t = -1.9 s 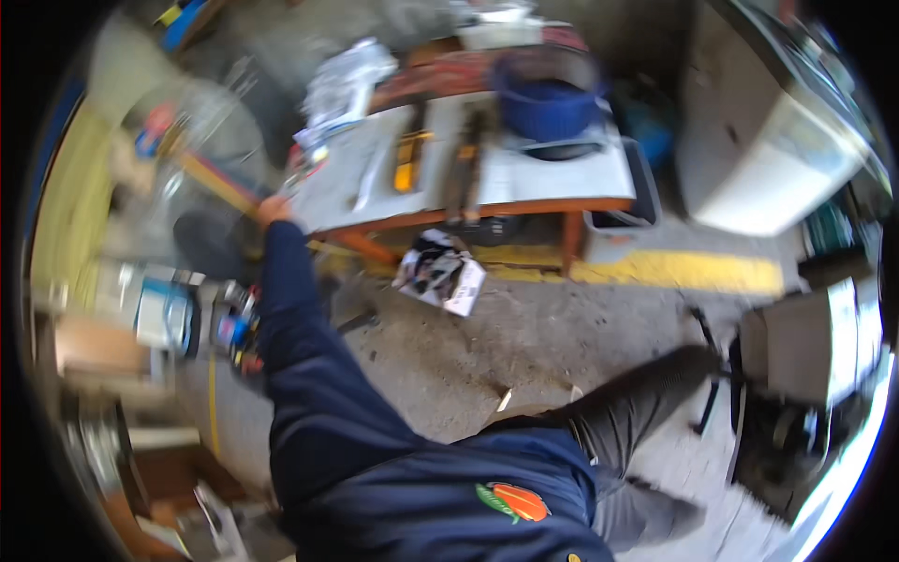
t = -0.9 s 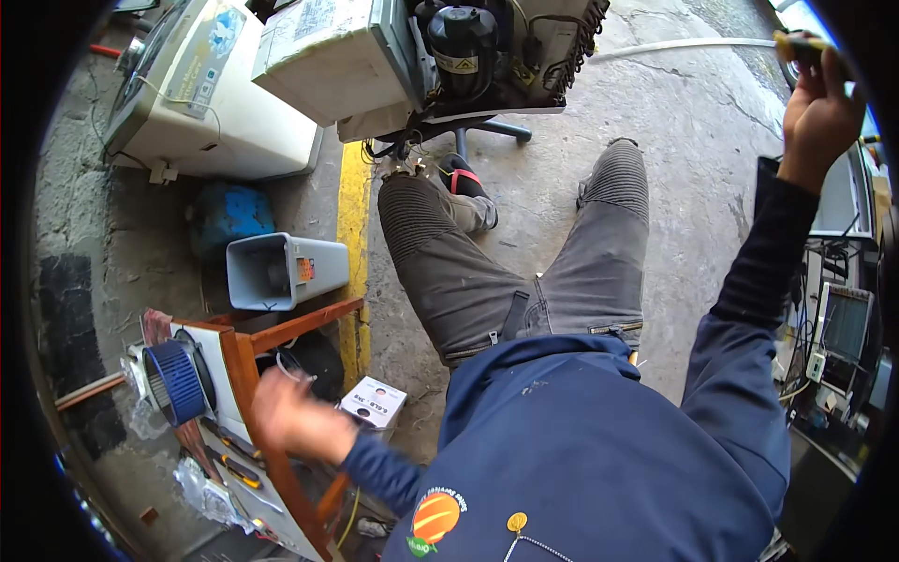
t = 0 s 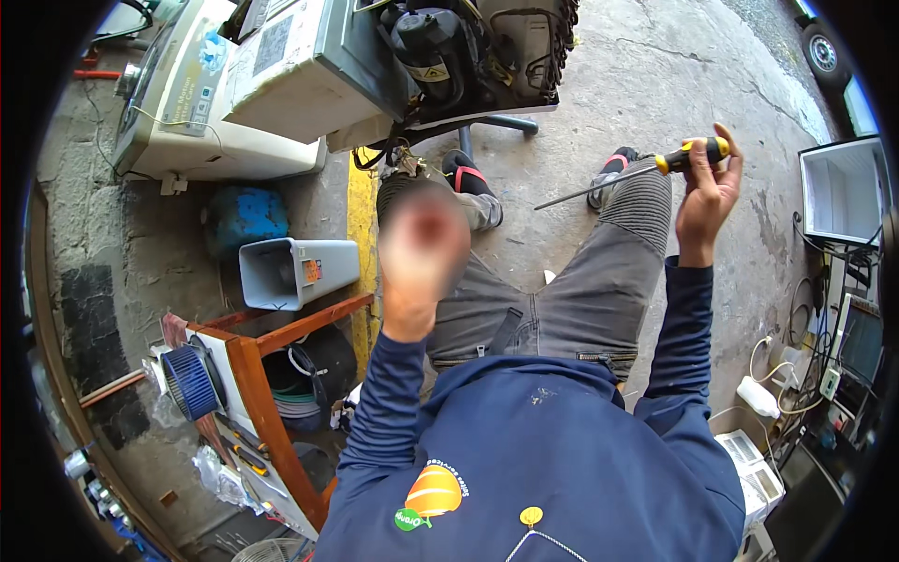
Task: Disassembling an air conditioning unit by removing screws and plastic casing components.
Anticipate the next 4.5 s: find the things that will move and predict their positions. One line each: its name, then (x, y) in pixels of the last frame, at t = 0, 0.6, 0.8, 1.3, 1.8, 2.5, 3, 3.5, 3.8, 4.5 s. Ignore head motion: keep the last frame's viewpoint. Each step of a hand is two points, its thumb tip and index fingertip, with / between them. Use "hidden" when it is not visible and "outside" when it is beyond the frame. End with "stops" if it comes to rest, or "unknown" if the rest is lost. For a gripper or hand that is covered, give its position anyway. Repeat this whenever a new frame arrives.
yellow and black screwdriver: (657, 166) (601, 130) (588, 133) (565, 148) (546, 150) (546, 156) (533, 144) (538, 139) (539, 138) (547, 149)
left hand: (447, 218)/(450, 206) (395, 157)/(400, 148) (409, 159)/(414, 152) (403, 158)/(408, 156) (394, 149)/(399, 149) (389, 145)/(394, 145) stops
right hand: (698, 145)/(715, 126) (610, 101)/(613, 92) (588, 101)/(590, 101) (555, 102)/(555, 108) (536, 101)/(533, 106) (527, 143)/(536, 103) (526, 138)/(533, 110) (528, 132)/(531, 132) (531, 127)/(542, 113) (526, 132)/(540, 100)

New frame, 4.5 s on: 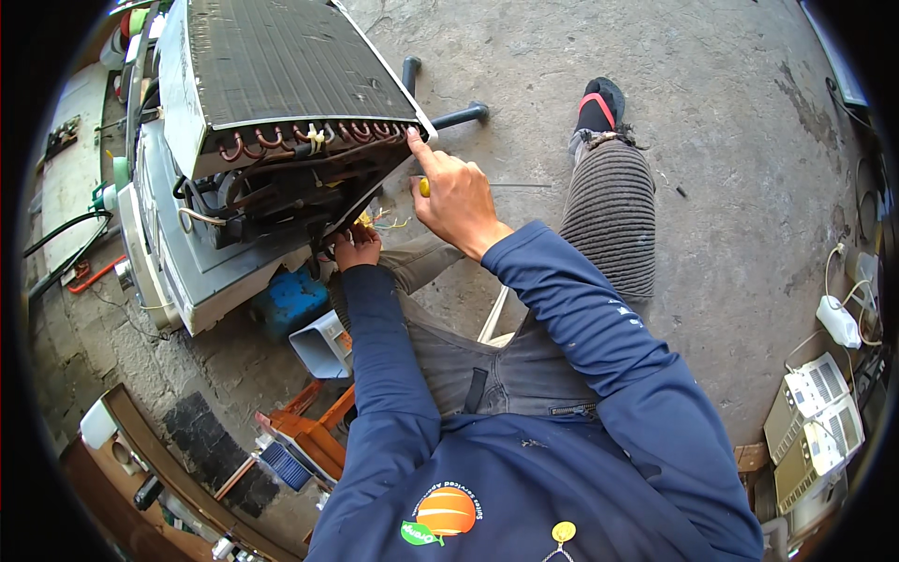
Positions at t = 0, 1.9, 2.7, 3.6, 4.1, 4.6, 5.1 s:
yellow and black screwdriver: (457, 185) (451, 159) (486, 216) (500, 132) (490, 152) (497, 238) (407, 215)
opened window air conditioner unit: (272, 157) (272, 157) (272, 157) (317, 126) (332, 114) (380, 81) (368, 130)
right hand: (424, 180)/(418, 133) (427, 169)/(444, 137) (460, 168)/(467, 173) (480, 94)/(473, 103) (481, 131)/(479, 140) (469, 229)/(476, 229) (426, 340)/(413, 314)

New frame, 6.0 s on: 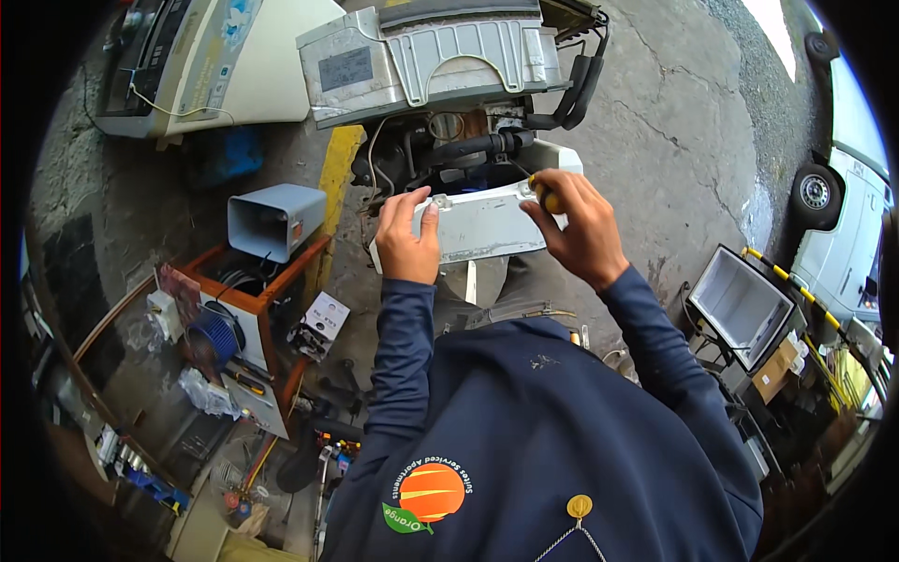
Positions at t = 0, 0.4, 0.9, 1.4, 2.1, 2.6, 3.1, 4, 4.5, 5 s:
yellow and black screwdriver: (544, 194) (520, 158) (520, 161) (521, 162) (521, 162) (522, 162) (521, 164) (505, 170) (512, 170) (504, 172)
left hand: (431, 213)/(428, 196) (444, 201)/(443, 185) (445, 207)/(444, 192) unknown
right hand: (532, 208)/(543, 182) (529, 166)/(532, 166) (528, 166)/(533, 170) (527, 165)/(534, 169) (529, 167)/(536, 170) (530, 166)/(536, 171) (528, 168)/(534, 170) (511, 170)/(528, 175) (516, 177)/(532, 177) (511, 174)/(524, 178)

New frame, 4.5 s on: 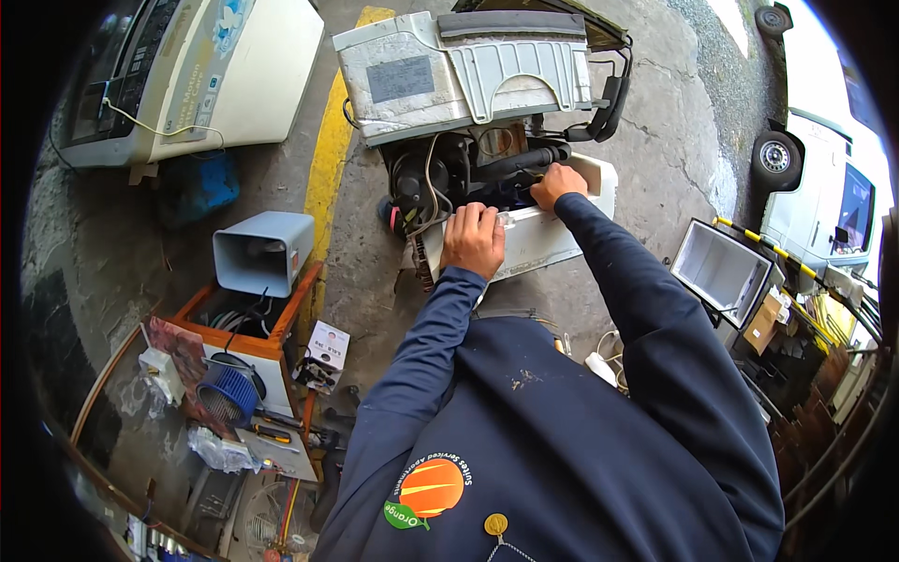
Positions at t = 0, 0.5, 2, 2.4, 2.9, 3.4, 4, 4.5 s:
left hand: (497, 223)/(494, 211) (495, 223)/(493, 211) (511, 158)/(512, 145) (518, 156)/(516, 147) (514, 150)/(519, 145) (508, 154)/(514, 141) stops

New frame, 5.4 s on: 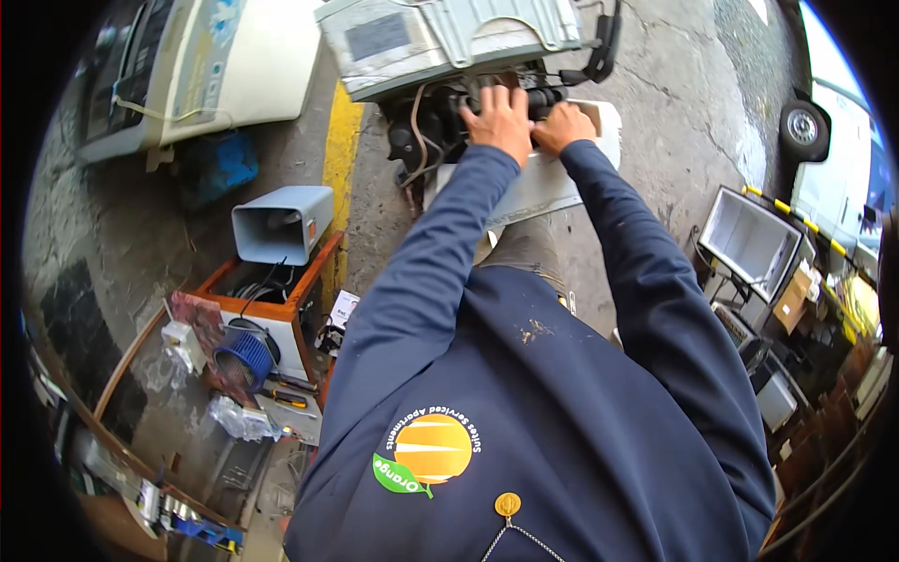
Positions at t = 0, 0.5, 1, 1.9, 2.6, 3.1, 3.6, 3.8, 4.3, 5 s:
left hand: (528, 119)/(516, 97) (366, 295)/(364, 287) (399, 331)/(397, 330) (379, 322)/(378, 319) (384, 319)/(384, 316) (370, 312)/(370, 310) (362, 299)/(363, 296) (373, 236)/(372, 228) (553, 130)/(557, 118) (568, 132)/(573, 119)
right hand: (544, 120)/(560, 118) (555, 114)/(569, 122) (561, 121)/(578, 122) (551, 120)/(565, 118) (557, 112)/(570, 111) (556, 113)/(570, 113) (554, 116)/(569, 117) (553, 120)/(566, 116) (552, 124)/(566, 121) (581, 132)/(585, 131)

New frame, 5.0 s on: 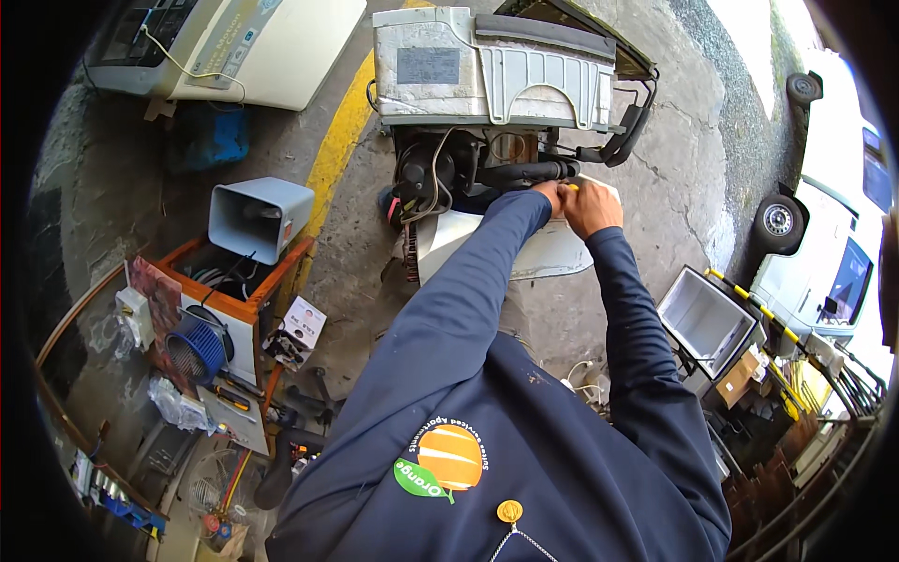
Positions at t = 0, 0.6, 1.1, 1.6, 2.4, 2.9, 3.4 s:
right hand: (579, 206)/(582, 206) (578, 200)/(582, 196) (575, 201)/(586, 193) (574, 199)/(583, 188) stops

